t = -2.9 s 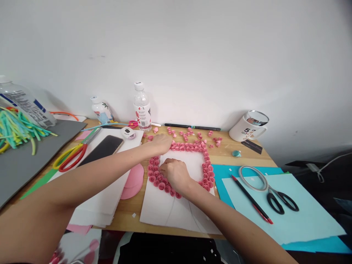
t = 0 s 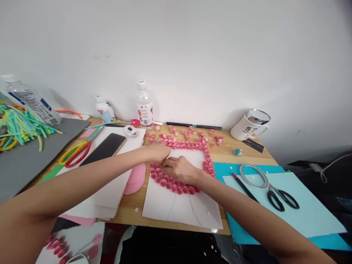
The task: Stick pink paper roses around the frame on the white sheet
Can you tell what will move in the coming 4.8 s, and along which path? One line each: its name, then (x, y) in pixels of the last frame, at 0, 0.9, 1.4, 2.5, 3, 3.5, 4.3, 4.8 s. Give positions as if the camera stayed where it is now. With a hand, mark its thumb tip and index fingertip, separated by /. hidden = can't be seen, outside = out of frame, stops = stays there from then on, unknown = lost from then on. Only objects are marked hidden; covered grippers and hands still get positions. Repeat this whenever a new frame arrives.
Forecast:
white tape backing strip: hidden (165, 170) (163, 168) (162, 154) (162, 152) (163, 152) (165, 154) (166, 154)
left hand: (158, 163)/(159, 160) (167, 149)/(163, 154) (161, 127)/(161, 130) (152, 133)/(152, 135) (153, 133)/(151, 135) (150, 136)/(151, 136) stops
right hand: (168, 167)/(165, 172) (172, 167)/(163, 174) (165, 171)/(165, 170) (165, 154)/(162, 155) (165, 154)/(162, 153) (165, 154)/(162, 151) (168, 155)/(164, 153) (168, 156)/(166, 152)

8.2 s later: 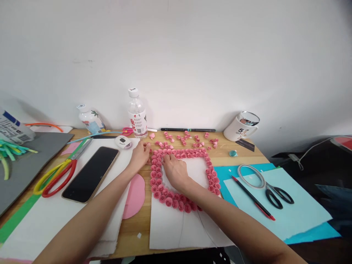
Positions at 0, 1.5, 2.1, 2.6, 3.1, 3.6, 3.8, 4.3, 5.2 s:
white tape backing strip: (163, 162) (163, 163) (163, 163) (163, 163) (163, 163) (165, 164) (164, 164) (166, 169) (168, 174)
left hand: (151, 145)/(150, 147) (151, 145)/(150, 147) (151, 145)/(150, 147) (151, 145)/(150, 147) (151, 145)/(150, 147) (151, 145)/(150, 148) (153, 147)/(150, 148) (160, 153)/(153, 156) (112, 161)/(102, 144)
right hand: (166, 162)/(166, 163) (167, 162)/(167, 164) (172, 167)/(167, 165) (171, 167)/(167, 165) (171, 166)/(168, 167) (168, 165)/(163, 160) (167, 165)/(163, 162) (172, 172)/(170, 175) (171, 177)/(168, 181)

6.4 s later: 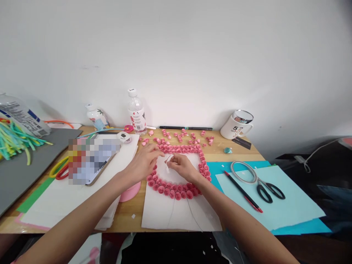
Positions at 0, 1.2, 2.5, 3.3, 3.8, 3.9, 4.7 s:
pink paper rose: hidden hidden (169, 145) (158, 153) stops
left hand: (155, 158)/(165, 159) (148, 141)/(151, 140) (144, 147)/(147, 141) (146, 148)/(148, 142) stops

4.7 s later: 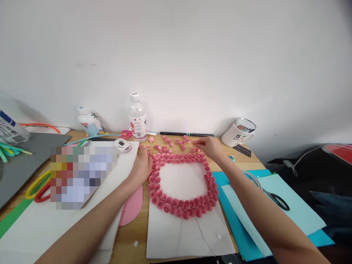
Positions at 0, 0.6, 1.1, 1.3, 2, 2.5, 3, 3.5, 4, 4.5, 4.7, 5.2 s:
pink paper rose: hidden (182, 145) (167, 165) stops
pink paper rose: hidden hidden hidden hidden hidden hidden hidden (182, 144) (176, 161) (173, 164) stops
right hand: (197, 145)/(194, 146) (184, 148)/(183, 150) (168, 167)/(167, 172) (167, 166)/(167, 171) (169, 167)/(166, 166) (170, 171)/(162, 164) (177, 158)/(170, 154) (183, 145)/(182, 150) (179, 164)/(176, 169) (175, 166)/(173, 171) stops

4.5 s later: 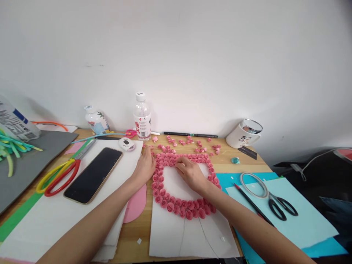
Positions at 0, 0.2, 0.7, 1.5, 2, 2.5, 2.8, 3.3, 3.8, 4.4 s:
pink paper rose: hidden hidden hidden hidden (181, 141) (183, 160) (180, 164) stops
right hand: (179, 166)/(176, 170) (178, 166)/(175, 170) (178, 166)/(175, 169) (187, 152)/(182, 153) (181, 142)/(180, 140) (184, 161)/(182, 161) (182, 167)/(180, 168) (182, 166)/(179, 167) (183, 169)/(180, 172) (173, 136)/(171, 137)

